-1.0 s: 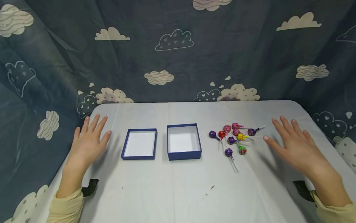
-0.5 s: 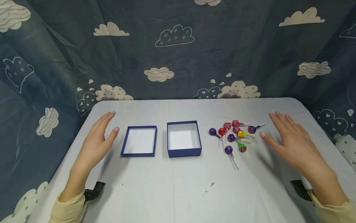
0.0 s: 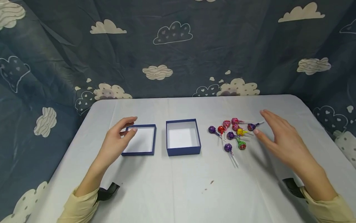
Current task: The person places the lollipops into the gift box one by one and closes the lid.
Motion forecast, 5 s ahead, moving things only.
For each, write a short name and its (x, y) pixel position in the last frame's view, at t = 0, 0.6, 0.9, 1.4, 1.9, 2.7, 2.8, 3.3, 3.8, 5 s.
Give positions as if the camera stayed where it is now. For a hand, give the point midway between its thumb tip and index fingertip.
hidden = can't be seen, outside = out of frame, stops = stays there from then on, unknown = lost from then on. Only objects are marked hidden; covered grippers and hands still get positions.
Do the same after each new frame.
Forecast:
left hand: (142, 124) (167, 130) (171, 131) (173, 134) stops
right hand: (262, 121) (258, 123) (258, 123) (255, 124) (254, 125) (248, 131) (245, 132) (237, 134) (235, 135) (234, 135)

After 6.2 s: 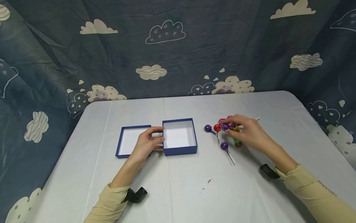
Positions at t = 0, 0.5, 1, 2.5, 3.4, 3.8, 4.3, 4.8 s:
purple lollipop: (226, 126) (222, 125) (215, 125) (182, 124) (169, 129) (167, 132) stops
right hand: (229, 127) (225, 126) (219, 126) (186, 125) (173, 129) (172, 132) stops

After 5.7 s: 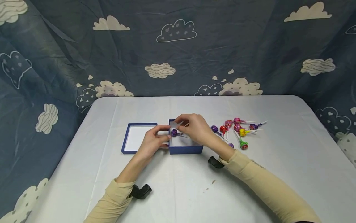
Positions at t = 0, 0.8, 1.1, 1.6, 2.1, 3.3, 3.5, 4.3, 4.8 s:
purple lollipop: (231, 146) (231, 146) (231, 146) (231, 146) (231, 146) (231, 147) (231, 147) (230, 143) (226, 133)
right hand: (181, 125) (195, 124) (204, 127) (217, 130) (226, 138) (233, 148) (233, 149) (231, 144) (228, 135)

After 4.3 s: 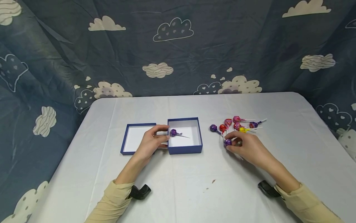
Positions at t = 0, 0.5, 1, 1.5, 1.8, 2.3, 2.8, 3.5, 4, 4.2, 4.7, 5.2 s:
purple lollipop: (228, 143) (224, 133) (218, 127) (205, 126) (196, 125) (181, 127) (175, 132) (173, 135) stops
right hand: (230, 143) (227, 134) (219, 128) (207, 127) (199, 126) (185, 129) (179, 133) (177, 136) (179, 136) (179, 135) (180, 135) (179, 132)

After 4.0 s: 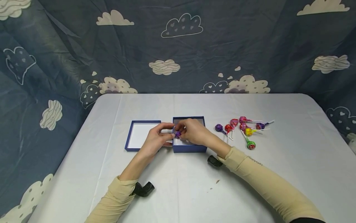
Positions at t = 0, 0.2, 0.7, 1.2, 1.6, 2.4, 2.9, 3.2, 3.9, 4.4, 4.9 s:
right hand: (184, 134) (184, 134) (185, 134) (185, 131) (189, 126) (208, 127) (220, 124) (224, 123) (224, 127) stops

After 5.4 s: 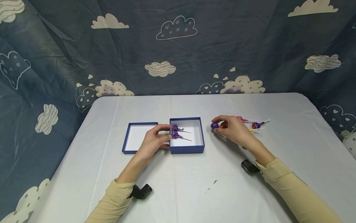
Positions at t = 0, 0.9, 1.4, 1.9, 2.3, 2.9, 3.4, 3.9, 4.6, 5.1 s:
purple lollipop: (215, 126) (212, 124) (205, 124) (191, 124) (183, 125) (178, 130) stops
right hand: (218, 126) (215, 125) (208, 124) (194, 124) (187, 125) (182, 130) stops

